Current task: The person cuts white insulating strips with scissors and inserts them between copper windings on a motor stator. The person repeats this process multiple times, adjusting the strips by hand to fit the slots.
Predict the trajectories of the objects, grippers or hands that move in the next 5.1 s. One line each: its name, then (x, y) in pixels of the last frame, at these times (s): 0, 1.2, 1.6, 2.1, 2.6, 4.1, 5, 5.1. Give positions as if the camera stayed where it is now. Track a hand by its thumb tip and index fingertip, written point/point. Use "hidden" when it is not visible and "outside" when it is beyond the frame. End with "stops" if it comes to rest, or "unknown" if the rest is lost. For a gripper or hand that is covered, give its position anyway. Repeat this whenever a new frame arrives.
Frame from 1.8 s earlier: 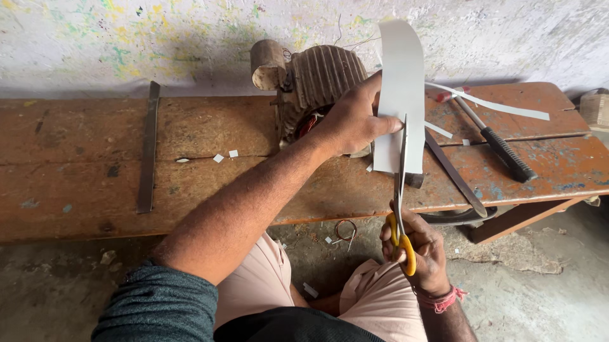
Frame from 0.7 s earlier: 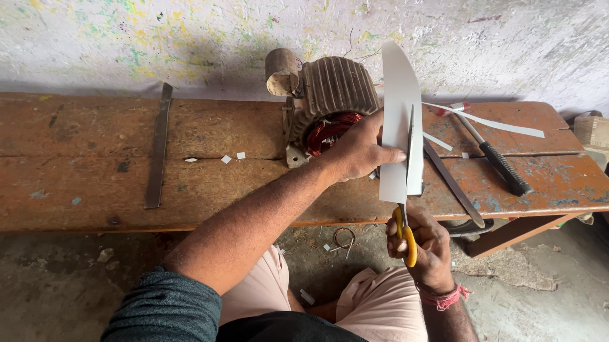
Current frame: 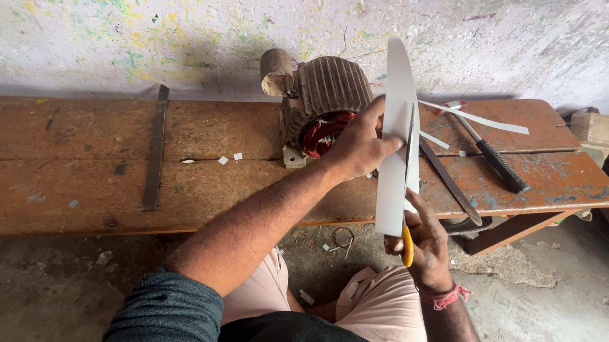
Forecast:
yellow-handled scissors: (406, 195) (410, 158) (410, 153) (418, 146) (384, 188) (400, 183) (400, 177) (400, 177)
wide white insulating strip: (397, 138) (395, 129) (398, 127) (402, 101) (357, 88) (359, 115) (357, 121) (360, 121)
left hand: (396, 143)/(402, 112) (395, 110)/(387, 68) (400, 105)/(391, 67) (402, 107)/(408, 97) (352, 83)/(360, 77) (336, 113)/(371, 102) (333, 120)/(370, 108) (333, 120)/(372, 106)
right hand: (404, 242)/(408, 192) (406, 204)/(410, 159) (403, 198)/(408, 155) (411, 149)/(429, 134) (402, 235)/(380, 197) (416, 228)/(407, 180) (414, 223)/(405, 178) (412, 223)/(404, 178)

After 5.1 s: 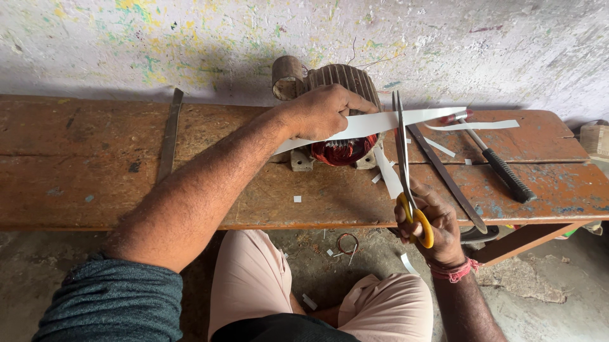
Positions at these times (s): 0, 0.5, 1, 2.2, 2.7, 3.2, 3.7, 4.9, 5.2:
yellow-handled scissors: (405, 181) (405, 180) (446, 173) (450, 168) stops
wide white insulating strip: (366, 124) (363, 123) (335, 104) (320, 159) (342, 160) (348, 141) (357, 132) stops
left hand: (341, 123)/(379, 111) (335, 124)/(371, 111) (332, 104)/(330, 101) (284, 141)/(284, 152) (325, 184)/(324, 151) (332, 144)/(336, 128) (356, 140)/(355, 132) (352, 136)/(355, 123) (350, 128)/(353, 120)
right hand: (417, 225)/(409, 181) (414, 225)/(410, 181) (443, 182)/(450, 172) (395, 161)/(390, 156) (373, 161)/(367, 150) (381, 159)/(380, 147) (386, 157)/(388, 154) (380, 152)/(378, 158) (381, 153)/(379, 158)

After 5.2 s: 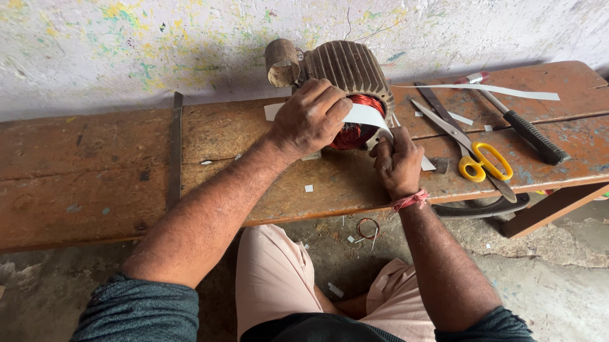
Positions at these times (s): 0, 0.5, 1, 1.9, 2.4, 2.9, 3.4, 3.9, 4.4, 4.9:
yellow-handled scissors: (463, 141) (463, 141) (457, 139) (450, 137) (377, 155) (370, 155) (382, 166) (388, 168) (407, 134) (408, 128)
wide white insulating strip: (358, 113) (349, 80) (321, 87) (312, 68) (313, 69) (322, 79) (336, 90) (339, 90) (310, 51) (347, 50)
short white rectangular offcut: hidden hidden hidden hidden hidden hidden hidden (435, 85) (382, 161) (382, 161)
left hand: (346, 112)/(347, 104) (333, 88)/(330, 84) (327, 91)/(332, 91) (319, 72)/(323, 72) (325, 73)/(331, 72) (349, 81)/(351, 79) (372, 90)/(373, 89) (383, 94)/(383, 94) (344, 94)/(346, 90) (332, 97)/(321, 81)
right hand: (383, 135)/(382, 140) (399, 139)/(413, 122) (454, 161)/(471, 147) (458, 190)/(452, 143) (390, 205)/(370, 163) (375, 205)/(368, 161) (384, 219)/(379, 171) (388, 217)/(382, 175) (414, 167)/(401, 145) (403, 169)/(401, 141)

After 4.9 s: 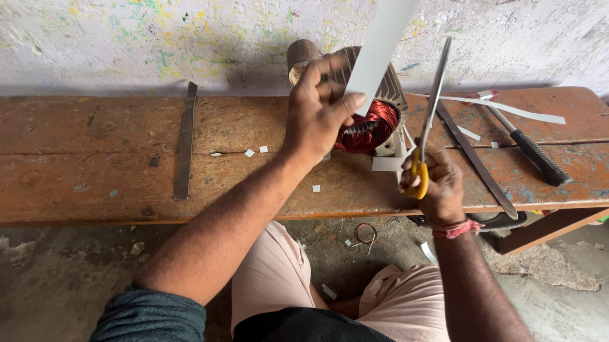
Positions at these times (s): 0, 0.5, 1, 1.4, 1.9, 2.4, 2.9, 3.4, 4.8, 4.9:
yellow-handled scissors: (425, 135) (400, 147) (389, 149) (390, 146) (389, 148) (388, 150) (389, 150) (389, 148) (394, 148) (396, 148)
wide white insulating strip: (378, 52) (349, 57) (362, 45) (363, 51) (358, 55) (366, 47) (373, 45) (372, 44) (382, 79) (386, 90)
left hand: (357, 97)/(348, 80) (363, 89)/(362, 81) (375, 82)/(375, 62) (378, 90)/(371, 73) (377, 94)/(370, 73) (374, 89)/(370, 62) (374, 88)/(373, 56) (375, 69)/(372, 41) (387, 63)/(381, 30) (388, 77)/(382, 36)
right hand: (417, 176)/(417, 147) (380, 196)/(396, 146) (385, 200)/(389, 151) (386, 193)/(388, 150) (388, 198)/(385, 150) (387, 191)/(389, 152) (386, 198)/(389, 153) (386, 197)/(392, 154) (389, 198)/(392, 153) (393, 198)/(393, 152)

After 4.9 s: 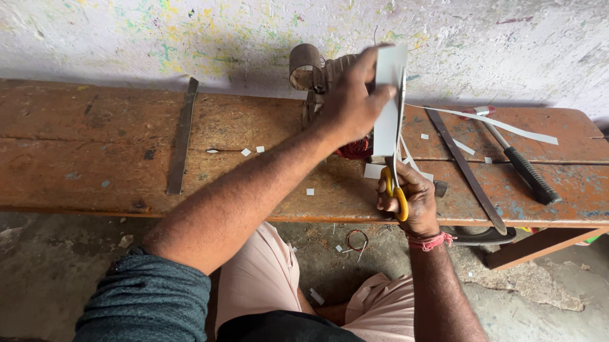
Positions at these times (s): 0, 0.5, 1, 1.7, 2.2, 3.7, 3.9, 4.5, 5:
yellow-handled scissors: (395, 158) (396, 157) (402, 151) (427, 158) (468, 152) (469, 162) stops
wide white insulating strip: (388, 101) (387, 116) (386, 126) (381, 122) (373, 127) (370, 130) (371, 129) (375, 127) (388, 136)
left hand: (391, 88)/(388, 48) (391, 102)/(391, 64) (393, 113)/(395, 88) (392, 114)/(397, 98) (384, 107)/(390, 97) (352, 130)/(353, 125) (351, 133)/(352, 124) (365, 127)/(358, 123) (390, 140)/(379, 133)
right hand: (388, 207)/(391, 161) (385, 205)/(389, 161) (403, 200)/(398, 157) (430, 209)/(426, 176) (457, 184)/(461, 155) (402, 151)/(403, 144) (405, 149)/(400, 144) (401, 146)/(399, 142) (394, 148)/(394, 148)

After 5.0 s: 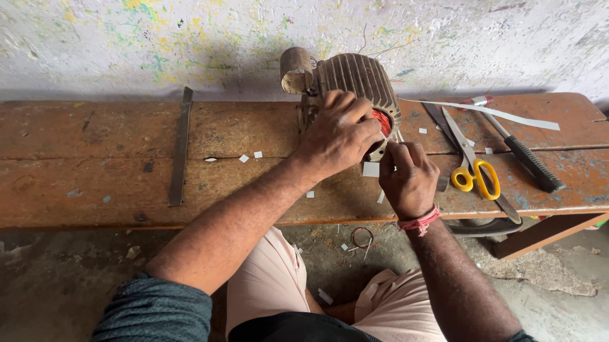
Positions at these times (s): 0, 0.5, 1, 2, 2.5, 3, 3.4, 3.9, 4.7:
wide white insulating strip: (382, 134) (384, 142) (370, 128) (373, 127) (374, 130) (378, 136) (378, 129) (379, 136) (396, 150)
left hand: (384, 139)/(372, 132) (381, 136)/(374, 137) (376, 164)/(369, 145) (371, 166)/(374, 143) (363, 160)/(365, 146) (368, 135)/(373, 132) (366, 157)/(365, 150) (360, 187)/(367, 171) (355, 191)/(372, 168)
right hand: (388, 146)/(389, 146) (393, 154)/(392, 158) (394, 154)/(394, 151) (378, 152)/(383, 152) (379, 147)/(387, 146) (388, 147)/(389, 144) (385, 147)/(387, 146) (385, 150)/(386, 153) (393, 151)/(395, 147)

